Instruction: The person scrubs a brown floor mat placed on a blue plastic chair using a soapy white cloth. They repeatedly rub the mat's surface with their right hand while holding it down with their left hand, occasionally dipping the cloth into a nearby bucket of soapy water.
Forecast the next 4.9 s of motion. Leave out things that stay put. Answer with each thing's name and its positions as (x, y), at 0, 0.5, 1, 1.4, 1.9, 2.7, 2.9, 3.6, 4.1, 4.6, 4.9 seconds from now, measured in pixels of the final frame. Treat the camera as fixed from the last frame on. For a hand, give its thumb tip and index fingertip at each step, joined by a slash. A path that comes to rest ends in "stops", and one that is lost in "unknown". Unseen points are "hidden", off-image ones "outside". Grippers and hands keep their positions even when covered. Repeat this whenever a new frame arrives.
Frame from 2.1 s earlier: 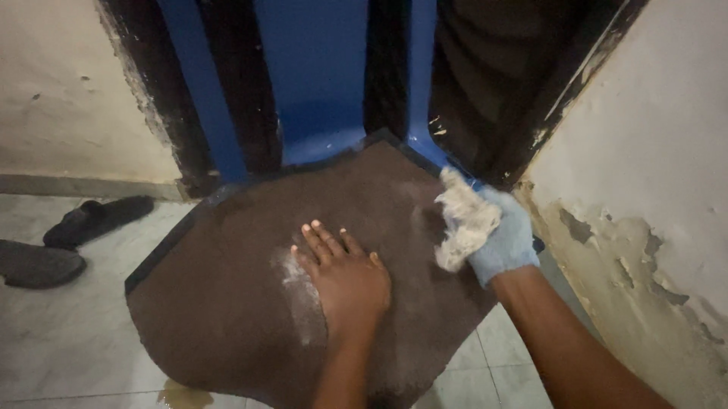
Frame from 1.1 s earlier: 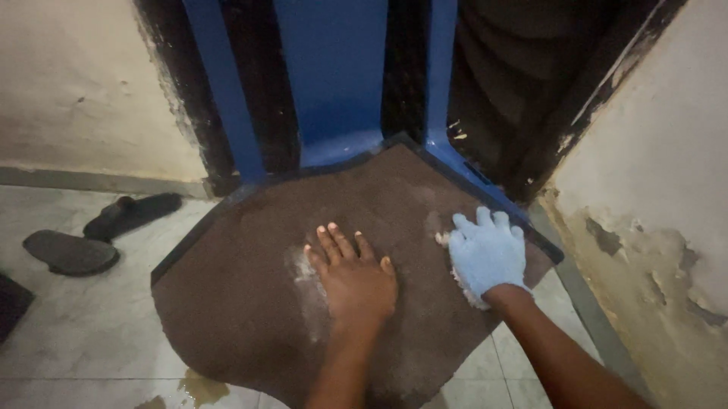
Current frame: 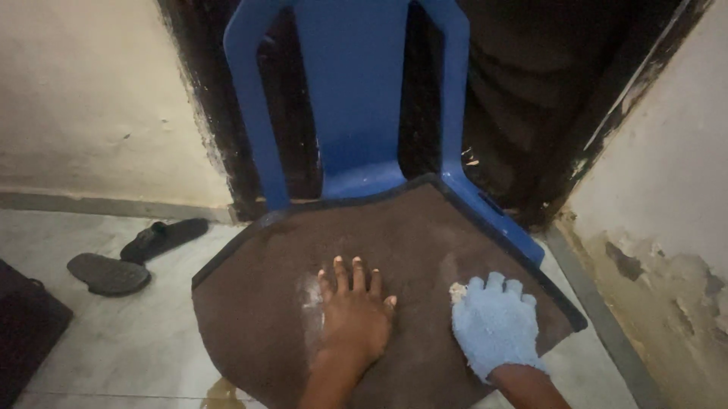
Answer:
soapy white cloth: (458, 293) (453, 313) (435, 296) (433, 294) (434, 290) stops
left hand: (392, 297)/(372, 268) (384, 307)/(367, 281) (370, 274)/(336, 233) (370, 273)/(332, 244) (355, 265)/(320, 231) (364, 268)/(348, 237) (376, 273)/(355, 246) (339, 263)/(317, 235) (342, 257)/(311, 230) (349, 256)/(312, 230) (374, 295)/(340, 261)
right hand: (460, 301)/(478, 296) (453, 326)/(461, 330) (438, 301)/(451, 310) (436, 298)/(452, 311) (439, 294)/(452, 305) (436, 290)/(452, 305) (435, 291)/(453, 307) (437, 285)/(453, 299) (445, 300)/(459, 310) (442, 299)/(457, 310) (436, 288)/(447, 297)

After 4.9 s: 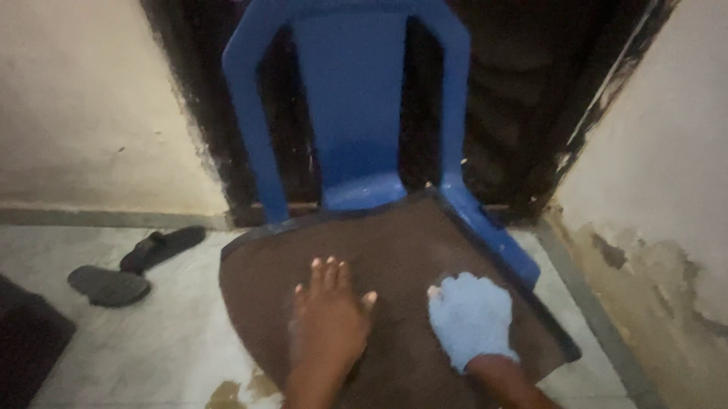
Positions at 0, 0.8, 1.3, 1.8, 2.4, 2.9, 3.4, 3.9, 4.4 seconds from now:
brown floor mat: (389, 318) (381, 315) (369, 311) (372, 314) (374, 316) (373, 316) (377, 312) (373, 310) (372, 317)
soapy white cloth: (433, 293) (460, 323) (397, 263) (373, 286) (457, 277) (444, 250) (408, 257) (443, 251) (466, 277)
left hand: (371, 300)/(337, 267) (354, 297)/(335, 284) (340, 289)/(321, 270) (335, 289)/(319, 266) (337, 289)/(323, 270) (336, 291)/(321, 269) (334, 288)/(324, 267) (336, 284)/(324, 265) (332, 289)/(321, 262)
right hand: (431, 292)/(443, 301) (459, 287)/(469, 285) (396, 291)/(394, 275) (378, 296)/(376, 292) (476, 257)/(475, 236) (446, 253)/(459, 250) (398, 249)/(402, 249) (444, 258)/(447, 262) (467, 276)/(464, 277)

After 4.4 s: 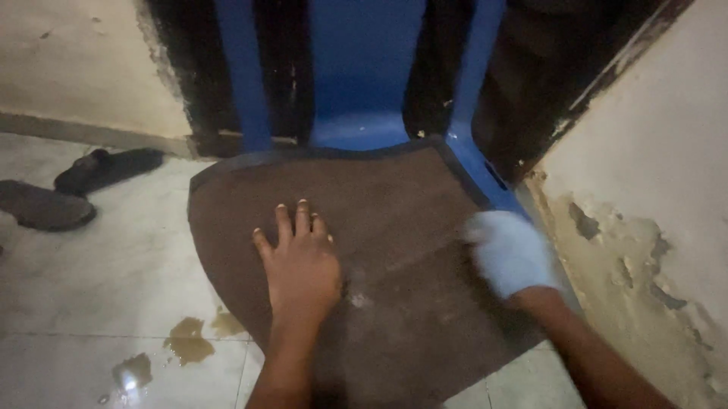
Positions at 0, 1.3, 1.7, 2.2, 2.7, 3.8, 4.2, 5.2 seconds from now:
brown floor mat: (370, 270) (373, 260) (379, 260) (390, 259) (383, 260) (388, 261) stops
soapy white cloth: (474, 233) (497, 256) (448, 173) (342, 171) (408, 156) (389, 198) (348, 221) (330, 191)
left hand: (326, 238)/(313, 207) (362, 246)/(317, 203) (367, 251)/(322, 205) (365, 249)/(322, 206) (359, 248)/(316, 205) (338, 235)/(323, 201) stops
right hand: (476, 232)/(472, 233) (505, 250)/(512, 253) (448, 158)/(460, 163) (343, 170)/(348, 171) (406, 155)/(413, 160) (391, 192)/(388, 188) (348, 217)/(344, 211) (333, 179)/(325, 179)

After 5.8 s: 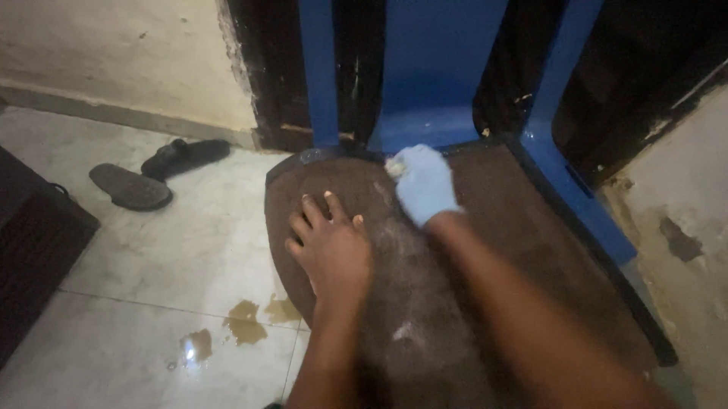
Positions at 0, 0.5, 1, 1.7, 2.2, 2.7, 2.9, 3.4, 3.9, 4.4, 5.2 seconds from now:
brown floor mat: (449, 270) (454, 272) (444, 269) (443, 269) (439, 267) (429, 263) (434, 269) (436, 264) (438, 272) (448, 280) (477, 241)
soapy white cloth: (396, 168) (376, 197) (373, 192) (389, 205) (407, 196) (446, 311) (535, 222) (539, 212) (533, 225) (601, 255) outside
left hand: (357, 219)/(325, 194) (358, 215)/(330, 191) (355, 213)/(323, 187) (368, 213)/(323, 186) (369, 214)/(323, 184) (362, 209)/(317, 180) (362, 206)/(316, 181) (272, 227)/(295, 233) (281, 228)/(308, 241) (301, 222)/(321, 235) (418, 199)/(351, 141)
right hand: (397, 165)/(397, 164) (373, 192)/(370, 192) (372, 192)/(366, 186) (392, 207)/(386, 210) (405, 194)/(403, 198) (462, 306)/(446, 309) (519, 219)/(530, 217) (523, 227)/(551, 202) (523, 224)/(551, 219) (590, 275)/(612, 262) outside

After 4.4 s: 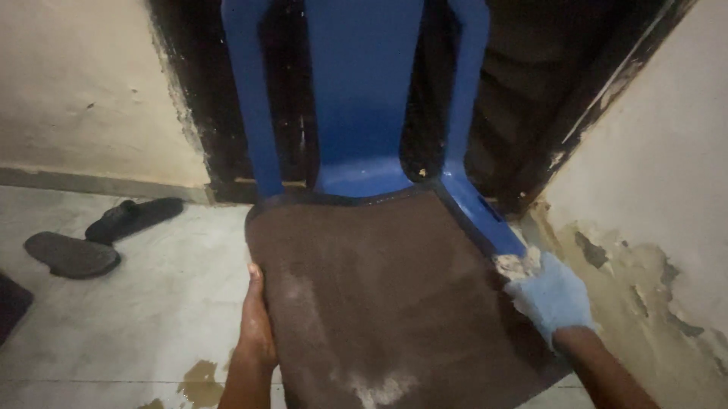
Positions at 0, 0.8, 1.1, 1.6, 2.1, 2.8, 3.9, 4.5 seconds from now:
brown floor mat: (392, 304) (409, 264) (413, 282) (411, 287) (403, 278) (397, 285) (389, 286) (397, 288)
soapy white cloth: (518, 266) (651, 193) (583, 207) (461, 178) (363, 259) (441, 196) hidden hidden
left hand: (252, 265)/(275, 277) (350, 232)/(288, 188) (386, 287)/(348, 247) (339, 254)/(308, 228) (319, 253)/(301, 223) (319, 258)/(302, 227) (322, 254)/(300, 223) (322, 252)/(299, 223)
right hand: (511, 284)/(528, 271) (620, 203)/(625, 195) (576, 210)/(591, 207) (454, 182)/(467, 183) (372, 261)/(367, 261) (432, 192)/(438, 194) (444, 220)/(452, 233) (413, 272)/(420, 276)

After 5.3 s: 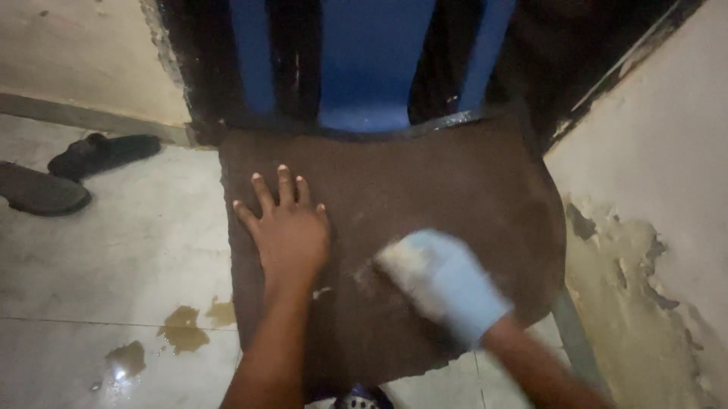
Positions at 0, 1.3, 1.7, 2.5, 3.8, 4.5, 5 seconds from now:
brown floor mat: (389, 250) (377, 248) (384, 244) (385, 248) (396, 255) (403, 253) (414, 249)
soapy white cloth: (407, 273) (409, 258) (341, 309) (495, 226) (393, 265) (402, 227) (416, 182)
left hand: (319, 208)/(294, 176) (319, 207)/(296, 176) (321, 208)/(297, 177) (316, 206)/(292, 176) (320, 210)/(294, 179) (322, 209)/(297, 180) (307, 200)/(253, 179)
right hand: (389, 267)/(384, 259) (417, 263)/(408, 256) (388, 295)/(382, 293) (495, 221)/(494, 232) (378, 242)/(364, 241) (398, 245)/(411, 239) (421, 188)/(422, 195)

